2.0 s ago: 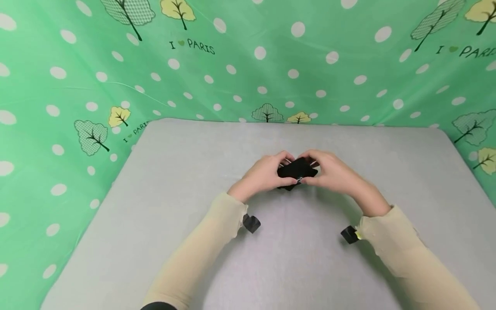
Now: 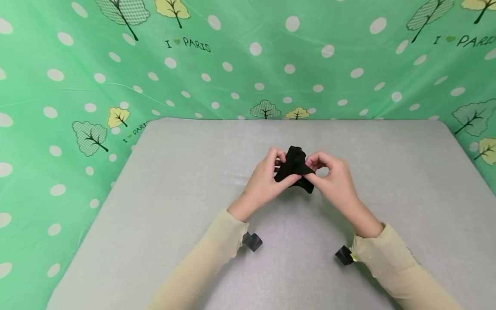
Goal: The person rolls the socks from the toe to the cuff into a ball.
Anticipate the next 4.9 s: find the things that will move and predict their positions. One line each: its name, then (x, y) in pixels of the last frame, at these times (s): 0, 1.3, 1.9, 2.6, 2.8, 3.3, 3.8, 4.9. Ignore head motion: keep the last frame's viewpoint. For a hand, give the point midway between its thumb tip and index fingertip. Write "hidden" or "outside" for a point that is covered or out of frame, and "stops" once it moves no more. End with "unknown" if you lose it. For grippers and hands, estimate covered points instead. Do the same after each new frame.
black socks bundle: (295, 168) (299, 182) (295, 183) (292, 177) (290, 175) (280, 169) (274, 165) (271, 167)
left hand: (289, 169) (295, 183) (291, 186) (291, 172) (284, 169) (275, 162) (266, 158) (267, 162)
right hand: (303, 168) (298, 174) (297, 170) (292, 162) (295, 158) (292, 174) (295, 182) (285, 182)

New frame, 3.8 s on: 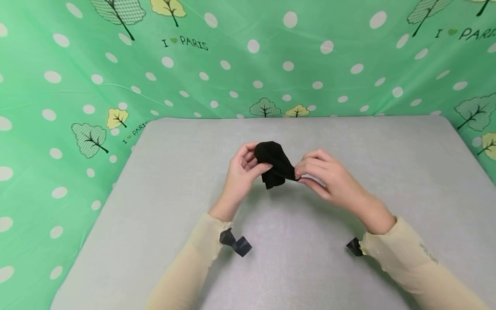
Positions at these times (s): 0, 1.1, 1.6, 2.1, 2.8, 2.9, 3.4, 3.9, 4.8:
black socks bundle: (274, 164) (270, 166) (273, 169) (253, 148) (268, 159) (268, 159) (266, 156) (266, 151) (271, 154)
left hand: (266, 157) (267, 161) (271, 168) (254, 146) (269, 157) (270, 157) (263, 155) (269, 154) (273, 153)
right hand: (295, 181) (284, 181) (284, 177) (274, 196) (283, 160) (284, 160) (285, 168) (284, 164) (287, 160)

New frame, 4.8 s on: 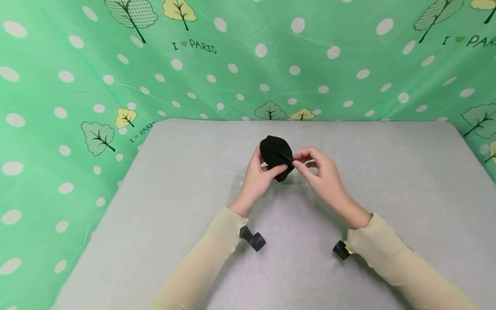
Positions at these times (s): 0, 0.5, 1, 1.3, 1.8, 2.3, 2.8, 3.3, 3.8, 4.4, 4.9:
black socks bundle: (277, 156) (284, 155) (281, 155) (288, 151) (281, 154) (283, 156) (287, 158) (281, 161) (287, 163) (285, 168) (289, 170)
left hand: (278, 155) (280, 158) (275, 158) (280, 159) (276, 161) (274, 159) (278, 161) (273, 157) (278, 158) (279, 165) (284, 171)
right hand: (292, 162) (297, 160) (287, 175) (296, 165) (290, 173) (284, 182) (292, 174) (290, 179) (296, 176) (296, 178) (297, 170)

